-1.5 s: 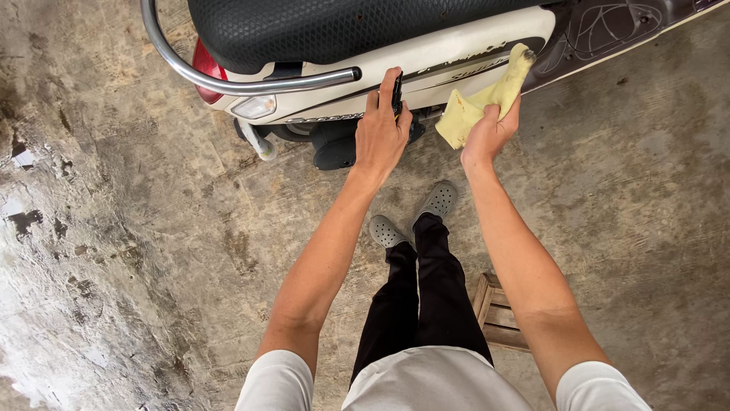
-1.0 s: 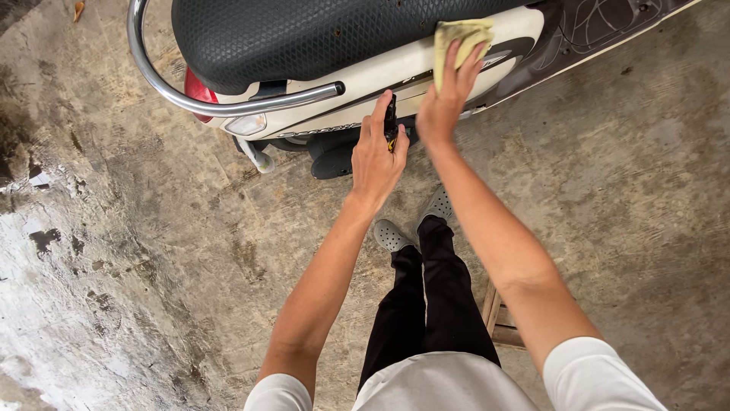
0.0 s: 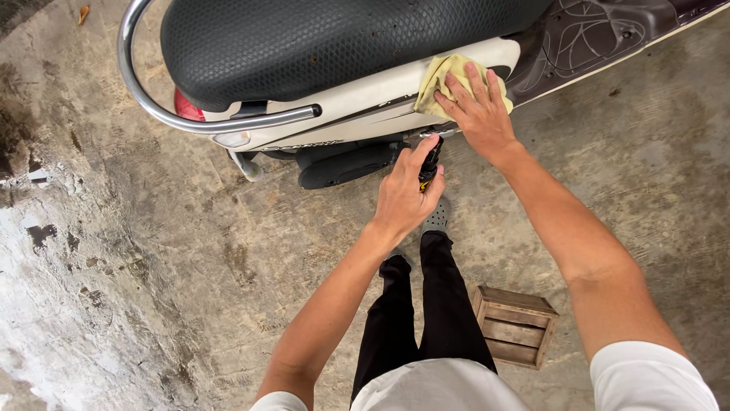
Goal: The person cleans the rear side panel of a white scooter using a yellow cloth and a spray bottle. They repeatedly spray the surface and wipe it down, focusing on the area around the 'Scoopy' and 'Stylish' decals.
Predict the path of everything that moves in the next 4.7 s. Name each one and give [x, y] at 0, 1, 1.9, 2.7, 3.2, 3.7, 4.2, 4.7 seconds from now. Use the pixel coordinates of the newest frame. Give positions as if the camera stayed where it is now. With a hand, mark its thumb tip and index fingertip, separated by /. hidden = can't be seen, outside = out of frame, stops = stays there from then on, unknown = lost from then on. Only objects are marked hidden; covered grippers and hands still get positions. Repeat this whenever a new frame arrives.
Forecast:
yellow cloth: [459, 88] [461, 79] [414, 95] [354, 131] [340, 137] [303, 171] [295, 128] [319, 140]
small black spray bottle: [429, 164] [431, 169] [335, 215] [339, 233] [349, 232] [258, 241] [249, 231] [246, 230]
left hand: [442, 170]/[431, 136] [445, 173]/[432, 137] [355, 218]/[331, 187] [355, 240]/[338, 210] [366, 241]/[348, 209] [276, 240]/[242, 222] [265, 230]/[231, 212] [263, 230]/[227, 212]
right hand: [463, 110]/[439, 91] [444, 85]/[470, 55] [394, 111]/[403, 78] [346, 146]/[335, 116] [335, 159]/[323, 130] [321, 181]/[298, 163] [297, 147]/[278, 132] [327, 149]/[299, 137]

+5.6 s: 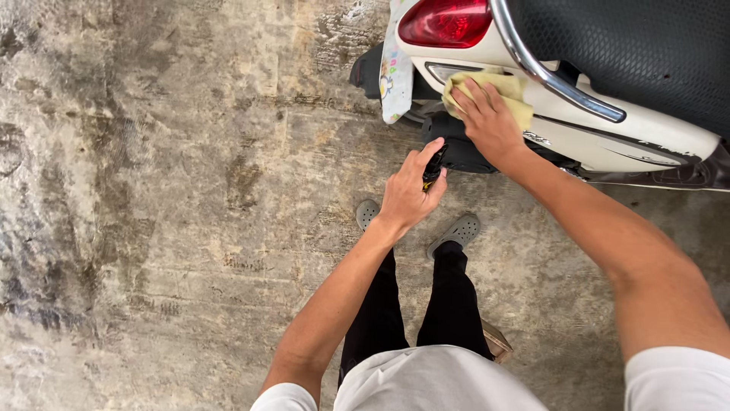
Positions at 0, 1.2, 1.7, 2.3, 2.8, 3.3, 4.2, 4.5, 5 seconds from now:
yellow cloth: [487, 99] [511, 110] [563, 155] [518, 106] [590, 119] [611, 123] [605, 124] [597, 119] [578, 111]
small black spray bottle: [433, 167] [443, 178] [456, 183] [467, 183] [520, 185] [584, 187] [611, 191] [576, 190] [536, 180]
left hand: [444, 173]/[437, 139] [454, 183]/[451, 151] [466, 187]/[464, 156] [478, 189]/[478, 157] [526, 193]/[535, 161] [586, 196]/[603, 165] [612, 200]/[629, 169] [582, 198]/[593, 166] [542, 192]/[553, 154]
right hand: [475, 125]/[461, 102] [493, 131]/[484, 112] [558, 180]/[537, 153] [507, 124]/[495, 99] [577, 136]/[565, 112] [608, 139]/[594, 115] [576, 146]/[608, 123] [559, 129]/[600, 113] [535, 124]/[572, 99]

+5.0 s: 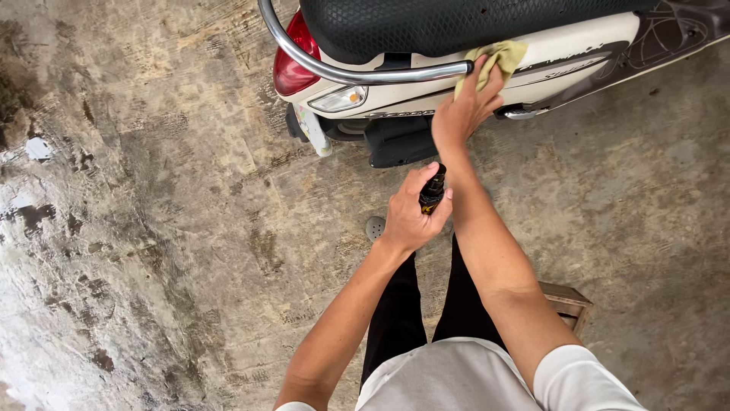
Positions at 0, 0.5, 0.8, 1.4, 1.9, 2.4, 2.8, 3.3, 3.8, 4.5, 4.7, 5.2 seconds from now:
yellow cloth: [493, 65] [445, 73] [443, 86] [518, 53] [551, 30] outside [581, 11] [584, 63] [577, 72] [561, 69] [553, 55] [530, 35]
small black spray bottle: [432, 190] [387, 190] [405, 191] [528, 166] [602, 130] [548, 102] [529, 96] [531, 91] [535, 85] [518, 90] [520, 94] [517, 109]
left hand: [450, 193]/[432, 163] [407, 190]/[382, 166] [424, 192]/[406, 167] [537, 168]/[537, 139] [604, 133]/[620, 99] [550, 103]/[562, 72] [528, 95]/[543, 69] [528, 90]/[549, 68] [529, 86]/[552, 67] [514, 88]/[535, 70] [516, 92]/[533, 74] [516, 107]/[528, 90]
right hand: [459, 97]/[479, 58] [413, 105]/[430, 68] [437, 106]/[424, 76] [516, 65]/[492, 36] [552, 53]/[535, 21] [581, 14]/outside [575, 36]/[580, 8] [602, 61]/[604, 35] [584, 71]/[587, 45] [560, 68]/[587, 38] [548, 50]/[590, 25] [496, 49]/[534, 23]

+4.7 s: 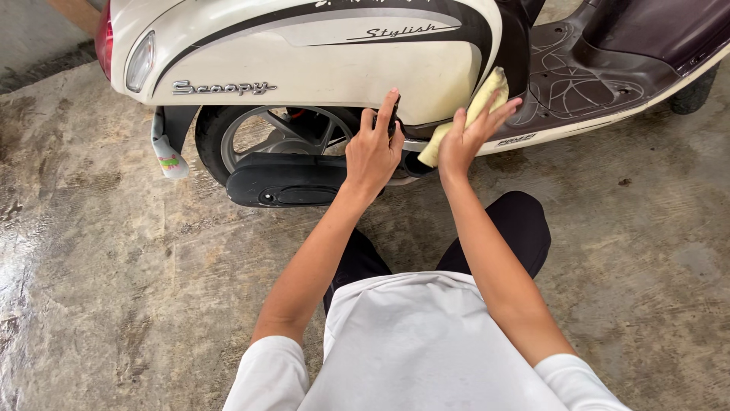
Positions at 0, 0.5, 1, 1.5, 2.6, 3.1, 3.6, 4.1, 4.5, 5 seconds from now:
yellow cloth: [468, 116] [428, 84] [395, 111] [467, 71] [469, 43] [363, 62] [426, 129] [452, 111] [459, 106] [458, 105]
small black spray bottle: [394, 121] [388, 134] [385, 142] [377, 141] [383, 117] [365, 116] [369, 75] [362, 65] [328, 85] [285, 112]
left hand: [398, 125]/[393, 90] [394, 138]/[387, 105] [394, 143]/[385, 111] [387, 143]/[376, 111] [394, 117]/[383, 80] [378, 118]/[358, 85] [376, 80]/[370, 34] [368, 75]/[359, 24] [337, 88]/[316, 49] [297, 111]/[268, 80]
right hand: [462, 111]/[500, 88] [398, 97]/[426, 70] [398, 143]/[399, 111] [467, 64]/[504, 43] [453, 55]/[483, 29] [357, 106]/[347, 69] [429, 145]/[433, 115] [452, 120]/[458, 86] [455, 111]/[468, 71] [456, 111]/[482, 71]

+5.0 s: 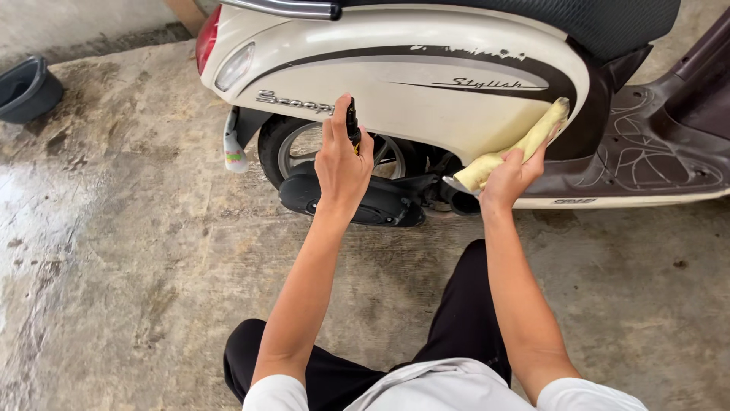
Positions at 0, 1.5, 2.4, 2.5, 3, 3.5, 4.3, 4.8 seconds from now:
yellow cloth: [516, 148] [515, 116] [283, 129] [314, 134] [519, 108] [511, 67] [453, 63] [543, 109]
small black spray bottle: [352, 127] [339, 158] [280, 169] [285, 167] [319, 166] [319, 161] [322, 171] [357, 179]
left hand: [362, 127]/[345, 95] [353, 162]/[341, 126] [300, 168]/[274, 138] [304, 171]/[280, 136] [337, 168]/[319, 132] [336, 166]/[319, 129] [339, 175]/[325, 139] [372, 184]/[362, 148]
right hand: [513, 154]/[546, 120] [503, 115]/[545, 105] [295, 152]/[289, 130] [331, 151]/[327, 142] [514, 120]/[549, 88] [483, 83]/[515, 45] [455, 81]/[430, 50] [517, 135]/[551, 101]

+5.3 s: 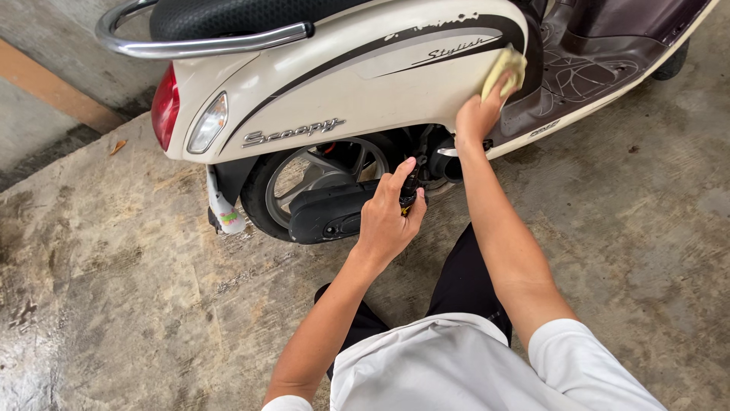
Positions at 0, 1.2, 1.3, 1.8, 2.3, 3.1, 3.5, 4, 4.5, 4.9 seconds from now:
yellow cloth: [503, 75] [278, 132] [280, 129] [301, 84] [272, 128] [330, 91] [325, 127] [394, 101] [338, 109] [424, 93]
small black spray bottle: [407, 192] [310, 229] [311, 227] [304, 225] [295, 224] [357, 216] [342, 222] [366, 228] [341, 219] [327, 168]
left hand: [422, 191]/[408, 158] [329, 221]/[291, 201] [331, 221]/[293, 202] [323, 215]/[286, 195] [315, 217]/[275, 198] [374, 212]/[344, 188] [358, 217]/[327, 195] [382, 221]/[351, 197] [352, 210]/[322, 187] [338, 163]/[310, 138]
right hand: [480, 100]/[512, 68] [279, 153]/[248, 138] [281, 151]/[252, 137] [298, 103]/[273, 81] [272, 150]/[246, 137] [327, 113]/[299, 97] [325, 137]/[293, 137] [393, 122]/[365, 111] [335, 133]/[305, 121] [431, 108]/[402, 91]

